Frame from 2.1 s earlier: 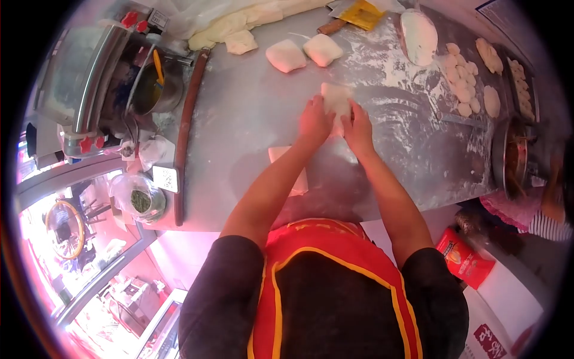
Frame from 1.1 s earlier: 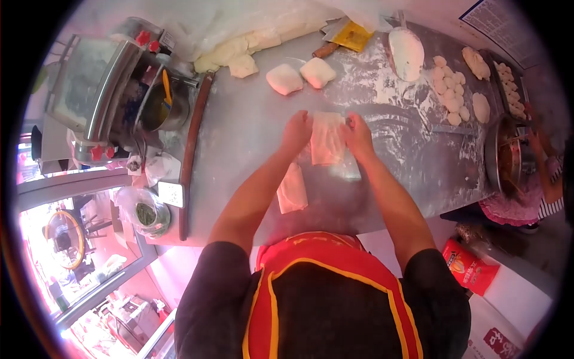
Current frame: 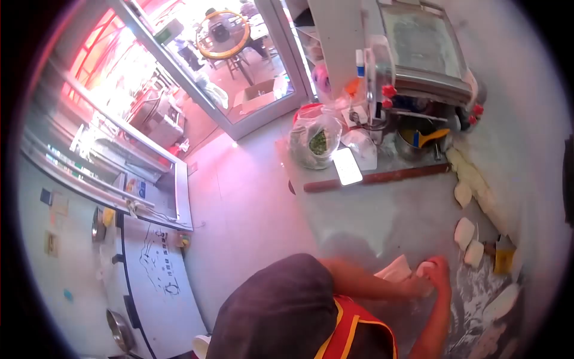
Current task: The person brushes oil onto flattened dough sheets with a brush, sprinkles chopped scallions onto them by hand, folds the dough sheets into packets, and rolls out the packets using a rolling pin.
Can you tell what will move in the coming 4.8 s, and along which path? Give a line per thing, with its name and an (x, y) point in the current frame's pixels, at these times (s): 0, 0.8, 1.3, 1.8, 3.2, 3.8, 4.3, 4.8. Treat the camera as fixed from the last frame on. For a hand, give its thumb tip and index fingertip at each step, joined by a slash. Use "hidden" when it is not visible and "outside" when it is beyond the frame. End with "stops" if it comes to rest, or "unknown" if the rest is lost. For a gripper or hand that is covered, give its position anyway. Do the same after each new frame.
folded dough packet: (425, 269) (424, 300) (433, 299) (444, 287) (434, 280) (436, 279) (446, 222) (446, 222)
left hand: (430, 284)/(433, 285) (440, 289)/(439, 284) (422, 300)/(428, 300) (436, 292)/(445, 289) (430, 272)/(436, 261) (441, 271)/(441, 264) (395, 235)/(399, 230) (401, 253)/(402, 251)
right hand: (429, 269)/(432, 263) (443, 293)/(444, 293) (430, 310)/(433, 306) (443, 312)/(439, 305) (439, 290)/(445, 289) (439, 285)/(450, 287) (418, 272)/(418, 266) (409, 276)/(410, 277)

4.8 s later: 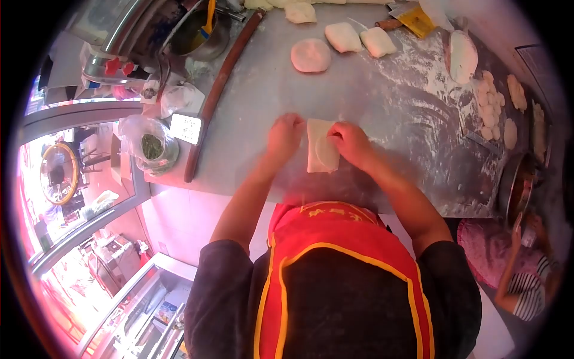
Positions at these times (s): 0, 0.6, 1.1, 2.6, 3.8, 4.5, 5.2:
scallion-filled dough piece: (322, 146) (320, 155) (321, 138) (327, 154) (360, 125) (357, 110) (352, 102)
left hand: (303, 126)/(301, 123) (308, 151)/(302, 144) (302, 149)/(298, 142) (323, 168)/(328, 166) (347, 143)/(356, 131) (354, 132)/(357, 117) (369, 112)/(367, 88)
right hand: (333, 134)/(335, 133) (306, 127)/(305, 106) (307, 160)/(303, 135) (328, 150)/(334, 143) (357, 150)/(362, 134) (394, 125)/(376, 122) (395, 88)/(377, 98)

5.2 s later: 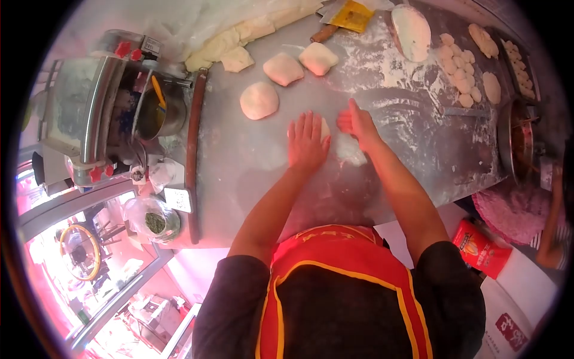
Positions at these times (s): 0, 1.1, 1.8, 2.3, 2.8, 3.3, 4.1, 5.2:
scallion-filled dough piece: (309, 132) (312, 157) (302, 133) (305, 131) (305, 131) (310, 137) (330, 132) (314, 137)
square dough packet: (283, 69) (283, 69) (283, 69) (266, 62) stops
square dough packet: (318, 58) (318, 58) (318, 58) (318, 58) (300, 29) (296, 32) stops
left hand: (327, 137)/(317, 115) (308, 153)/(296, 139) (288, 82)/(282, 63) (307, 75)/(301, 49) (307, 43)/(306, 25) (313, 131)/(302, 111) (326, 129)/(315, 110) (315, 138)/(306, 131)
right hand: (344, 103)/(332, 118) (311, 150)/(315, 134) (299, 139)/(298, 115) (324, 39)/(315, 31) (361, 51)/(367, 35) (333, 129)/(332, 105) (354, 130)/(355, 119) (321, 130)/(321, 117)

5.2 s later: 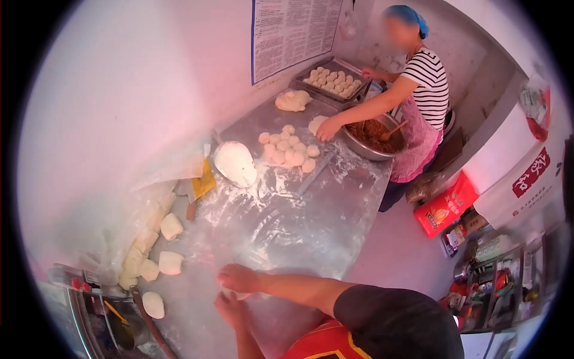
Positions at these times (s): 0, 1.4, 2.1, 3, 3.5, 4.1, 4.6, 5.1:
scallion-filled dough piece: (236, 290) (245, 249) (243, 254) (245, 304) (245, 304) (245, 304) (243, 311) (248, 300)
long wooden rolling pin: (160, 339) (174, 352) (179, 355) (261, 326) (238, 303) (235, 307) (262, 315) (267, 319)
left hand: (230, 293)/(223, 291) outside outside outside (203, 322)/(184, 321) (218, 330)/(198, 332) (246, 356)/(237, 353) (253, 355)/(238, 351)
right hand: (230, 285)/(223, 277) (234, 260)/(230, 244) (233, 267)/(226, 253) (271, 285)/(249, 284) (241, 255)/(231, 242) (253, 269)/(247, 257) (235, 306)/(229, 299) (285, 289)/(275, 281)

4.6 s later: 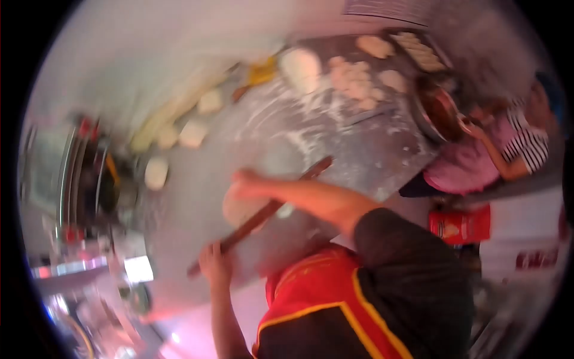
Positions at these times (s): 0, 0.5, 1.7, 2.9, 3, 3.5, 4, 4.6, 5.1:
scallion-filled dough piece: (245, 206) (257, 196) (257, 196) (257, 196) (257, 196) (257, 196) (254, 201) (249, 166) (250, 201)
long wooden rolling pin: (263, 215) (262, 216) (257, 200) (222, 175) (223, 173) (240, 217) (255, 245) (259, 243) (235, 235)
left hand: (227, 250)/(219, 243) (234, 251)/(222, 241) (221, 230)/(206, 217) (196, 172)/(180, 161) (196, 171)/(178, 160) (221, 225)/(204, 214) (247, 263)/(241, 258) (250, 268)/(243, 265) (226, 255)/(214, 245)
right hand: (240, 197)/(239, 188) (302, 194)/(297, 181) (292, 185)/(291, 166) (258, 135)/(257, 117) (257, 135)/(256, 116) (290, 187)/(287, 168) (250, 183)/(253, 176) (240, 191)/(238, 184) (294, 205)/(288, 186)

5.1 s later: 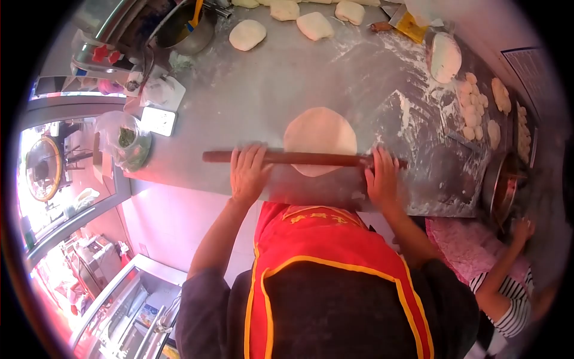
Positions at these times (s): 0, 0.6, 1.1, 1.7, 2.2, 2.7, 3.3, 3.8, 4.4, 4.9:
scallion-filled dough piece: (319, 141) (319, 141) (319, 141) (319, 141) (319, 141) (319, 128) (293, 165) (320, 111) (350, 136) (349, 138)
long wooden rolling pin: (307, 159) (306, 122) (303, 172) (256, 143) (273, 147) (276, 135) (251, 139) (251, 139) (251, 139) (251, 148)
left hand: (267, 164)/(264, 147) (271, 115)/(262, 92) (264, 165)/(256, 146) (246, 211)/(239, 209) (258, 208)/(252, 208) (267, 204)/(257, 209) (314, 155)/(305, 141) (343, 99)/(339, 94) (310, 157)/(308, 149) (245, 171)/(236, 165)
right hand: (365, 166)/(374, 146) (369, 128)/(378, 110) (362, 178)/(368, 159) (246, 100)/(239, 79) (281, 115)/(273, 93) (347, 115)/(355, 103) (339, 142)/(348, 120) (345, 140)/(349, 120) (373, 124)/(386, 109) (358, 132)/(371, 107)

